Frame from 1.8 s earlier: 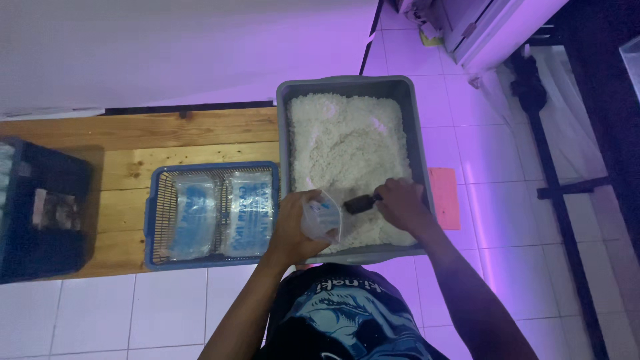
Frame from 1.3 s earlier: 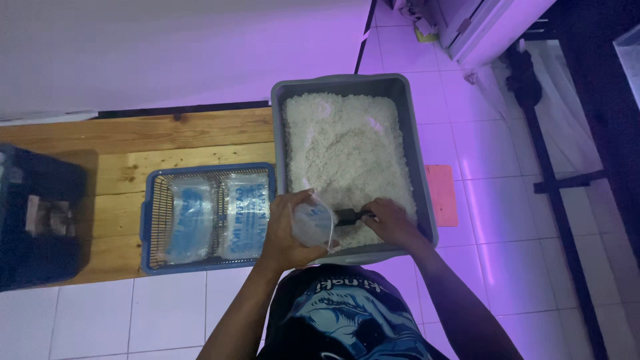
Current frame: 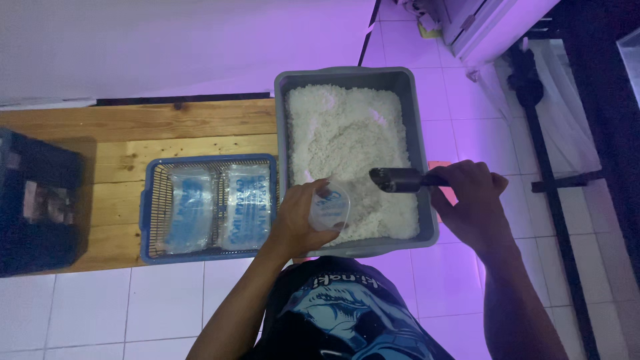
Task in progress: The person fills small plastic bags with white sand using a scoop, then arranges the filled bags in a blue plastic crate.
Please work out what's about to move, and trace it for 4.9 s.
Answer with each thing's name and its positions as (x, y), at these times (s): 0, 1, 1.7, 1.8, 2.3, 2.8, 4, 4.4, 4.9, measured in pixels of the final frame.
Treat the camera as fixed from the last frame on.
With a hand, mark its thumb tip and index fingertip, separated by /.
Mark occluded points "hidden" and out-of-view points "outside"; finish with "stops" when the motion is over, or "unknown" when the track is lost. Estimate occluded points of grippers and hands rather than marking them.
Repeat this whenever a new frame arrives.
black scoop: (408, 180) (375, 206) (368, 203) (374, 202) (369, 165) (362, 200) (397, 166) (359, 209) (391, 186)
right hand: (433, 192)/(430, 180) (388, 212)/(387, 203) (396, 212)/(387, 201) (408, 207)/(400, 197) (382, 171)/(379, 162) (371, 201)/(369, 194) (417, 178)/(417, 169) (363, 213)/(362, 205) (412, 195)/(409, 183)

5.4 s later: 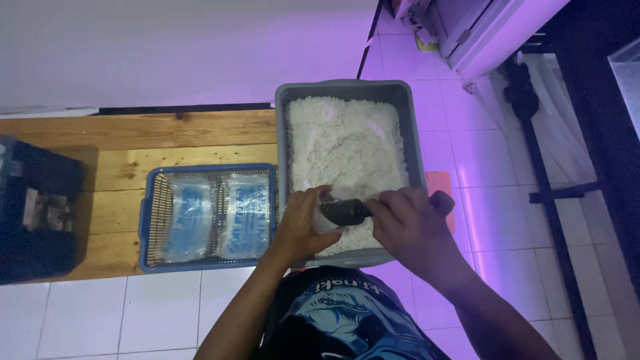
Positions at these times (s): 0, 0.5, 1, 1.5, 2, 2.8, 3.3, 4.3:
black scoop: (354, 212) (396, 181) (354, 228) (392, 201) (359, 210) (356, 201) (372, 210) (389, 174)
right hand: (377, 216)/(372, 202) (413, 188)/(413, 180) (364, 230)/(364, 223) (415, 209)/(414, 198) (381, 215)/(376, 205) (360, 208)/(360, 197) (384, 215)/(383, 207) (407, 188)/(410, 176)

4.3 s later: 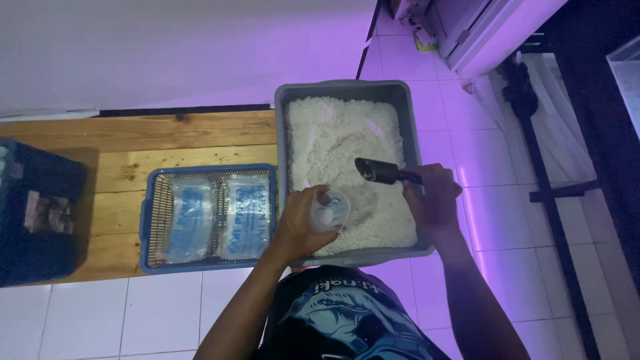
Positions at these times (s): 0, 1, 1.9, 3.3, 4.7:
black scoop: (388, 173) (386, 191) (377, 168) (353, 203) (367, 213)
right hand: (406, 187)/(409, 174) (405, 200)/(405, 186) (393, 181)/(393, 169) (377, 210)/(371, 195) (381, 216)/(379, 208)

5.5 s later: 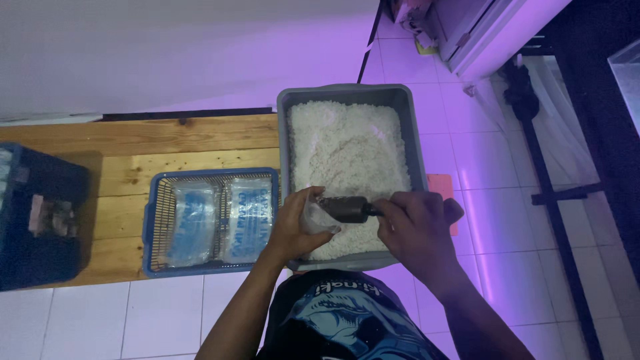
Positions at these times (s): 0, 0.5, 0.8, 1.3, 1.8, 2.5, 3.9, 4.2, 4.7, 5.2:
black scoop: (356, 209) (375, 219) (359, 233) (384, 210) (351, 211) (363, 208) (356, 210) (396, 210) (387, 240) hidden
clear plastic bag with blue print: (318, 217) (320, 212) (320, 213) (322, 212) (317, 218) (321, 213) (317, 217) (316, 212) (312, 212) (348, 218)
left hand: (332, 233)/(319, 190) (332, 231)/(319, 190) (332, 233)/(319, 192) (332, 234)/(321, 191) (333, 234)/(321, 189) (330, 230)/(321, 189) (333, 230)/(321, 188) (326, 229)/(314, 190) (329, 223)/(311, 186) (359, 240)/(365, 175)
right hand: (386, 217)/(379, 203) (388, 221)/(388, 215) (369, 235)/(369, 228) (404, 216)/(401, 204) (380, 220)/(373, 206) (375, 212)/(375, 203) (384, 218)/(375, 205) (411, 217)/(417, 211) (405, 244)/(406, 241) (351, 256)/(344, 212)

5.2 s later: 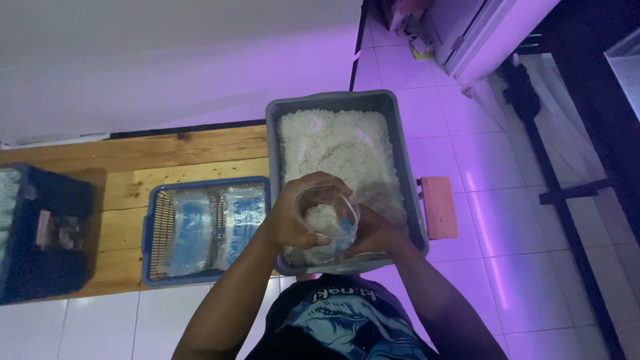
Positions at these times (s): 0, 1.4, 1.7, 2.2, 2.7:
clear plastic bag with blue print: (326, 220) (324, 226) (294, 221) (264, 219) (253, 223)
left hand: (331, 240)/(334, 177) (340, 240)/(332, 211) (307, 237)/(301, 208) (268, 238)/(259, 210) (262, 245)/(254, 211)
right hand: (335, 259)/(326, 215) (321, 220)/(334, 214) (300, 228)/(302, 150) (265, 255)/(265, 235) (252, 261)/(249, 245)

